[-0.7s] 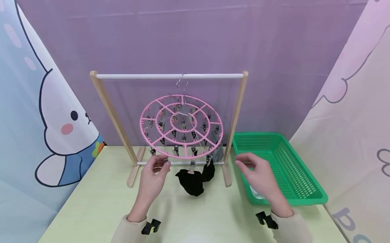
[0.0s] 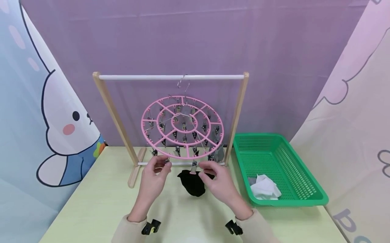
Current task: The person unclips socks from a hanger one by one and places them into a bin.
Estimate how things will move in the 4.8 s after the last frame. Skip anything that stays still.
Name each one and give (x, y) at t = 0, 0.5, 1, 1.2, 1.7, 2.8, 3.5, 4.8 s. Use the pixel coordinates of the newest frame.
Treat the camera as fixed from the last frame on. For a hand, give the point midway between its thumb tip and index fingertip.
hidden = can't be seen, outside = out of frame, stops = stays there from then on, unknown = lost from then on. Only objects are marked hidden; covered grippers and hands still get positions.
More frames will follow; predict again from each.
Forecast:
black sock: (192, 183) (186, 182) (190, 186) (192, 190) (191, 192) (192, 197) (194, 198) (236, 172)
left hand: (168, 161) (169, 161) (168, 161) (167, 160) (168, 163) (189, 170) (185, 168) (169, 162)
right hand: (198, 170) (194, 174) (192, 180) (193, 180) (191, 183) (190, 186) (193, 190) (241, 163)

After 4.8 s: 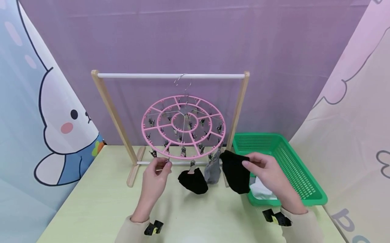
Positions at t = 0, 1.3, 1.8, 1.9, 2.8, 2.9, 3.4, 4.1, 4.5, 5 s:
black sock: (236, 172) (260, 184) stops
black sock: (194, 181) (194, 181) (194, 181) (194, 181) (194, 181) (194, 181) (194, 181) (185, 184) (187, 190) (186, 192)
right hand: (241, 162) (268, 171) (252, 162) (246, 161) (203, 167) (199, 169) (192, 170) (186, 176) (187, 180) (184, 183)

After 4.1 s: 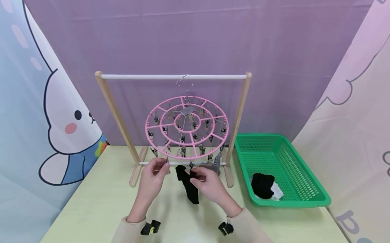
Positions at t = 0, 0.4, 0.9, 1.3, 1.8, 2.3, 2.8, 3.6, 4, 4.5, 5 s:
black sock: (188, 184) (190, 190) (189, 192) (192, 196) (191, 197) (191, 197) (191, 199) (206, 192) (220, 182) (239, 170) (260, 166)
left hand: (167, 163) (167, 161) (168, 164) (185, 165) (190, 168) (188, 169) (187, 170) (179, 165) (172, 163) (166, 161) (163, 159)
right hand: (189, 176) (189, 180) (187, 183) (188, 184) (187, 185) (187, 184) (188, 189) (207, 183) (222, 173) (244, 161) (265, 156)

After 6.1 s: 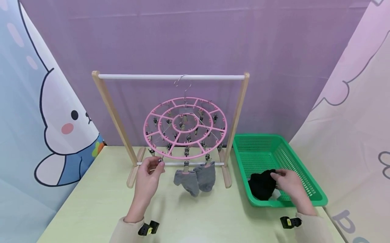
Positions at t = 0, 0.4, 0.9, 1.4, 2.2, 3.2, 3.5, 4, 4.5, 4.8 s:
gray sock: (187, 182) (187, 182) (187, 182) (187, 182) (186, 182) (185, 186) (185, 188) (187, 190) stops
left hand: (161, 161) (160, 160) (160, 161) (160, 161) (161, 161) (160, 160) (156, 161) (175, 168) (185, 166) (184, 167)
right hand: (273, 171) (266, 163) (229, 167) (204, 178) (194, 174) (187, 178) (187, 179) stops

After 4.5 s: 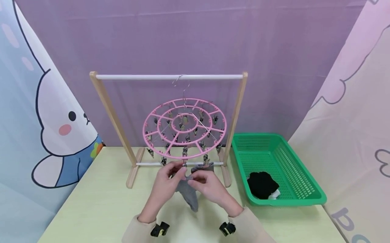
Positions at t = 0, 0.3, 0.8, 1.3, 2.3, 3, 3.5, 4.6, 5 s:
gray sock: (188, 192) (187, 193) (186, 192) (191, 193) (226, 178) (265, 159) (264, 173) (272, 183) (272, 183)
left hand: (185, 166) (185, 168) (183, 169) (177, 165) (166, 161) stops
right hand: (186, 182) (186, 181) (184, 184) (193, 186) (230, 169) (266, 151) (271, 162) (237, 164) (215, 169)

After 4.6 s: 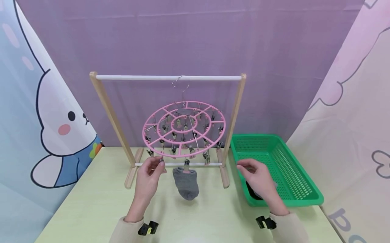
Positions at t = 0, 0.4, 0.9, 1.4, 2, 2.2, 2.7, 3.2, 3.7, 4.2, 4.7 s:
gray sock: (186, 184) (186, 184) (186, 184) (185, 185) (186, 187) (187, 190) (187, 189) (185, 190) (191, 195) (214, 187) (264, 160)
left hand: (162, 161) (161, 161) (162, 162) (161, 161) (165, 164) (176, 166) (187, 165) (187, 166) (185, 164) (181, 161) (181, 160)
right hand: (236, 165) (212, 170) (196, 174) (188, 175) (187, 177) (186, 177) (188, 178) (187, 178) (191, 185) (217, 175) (251, 149)

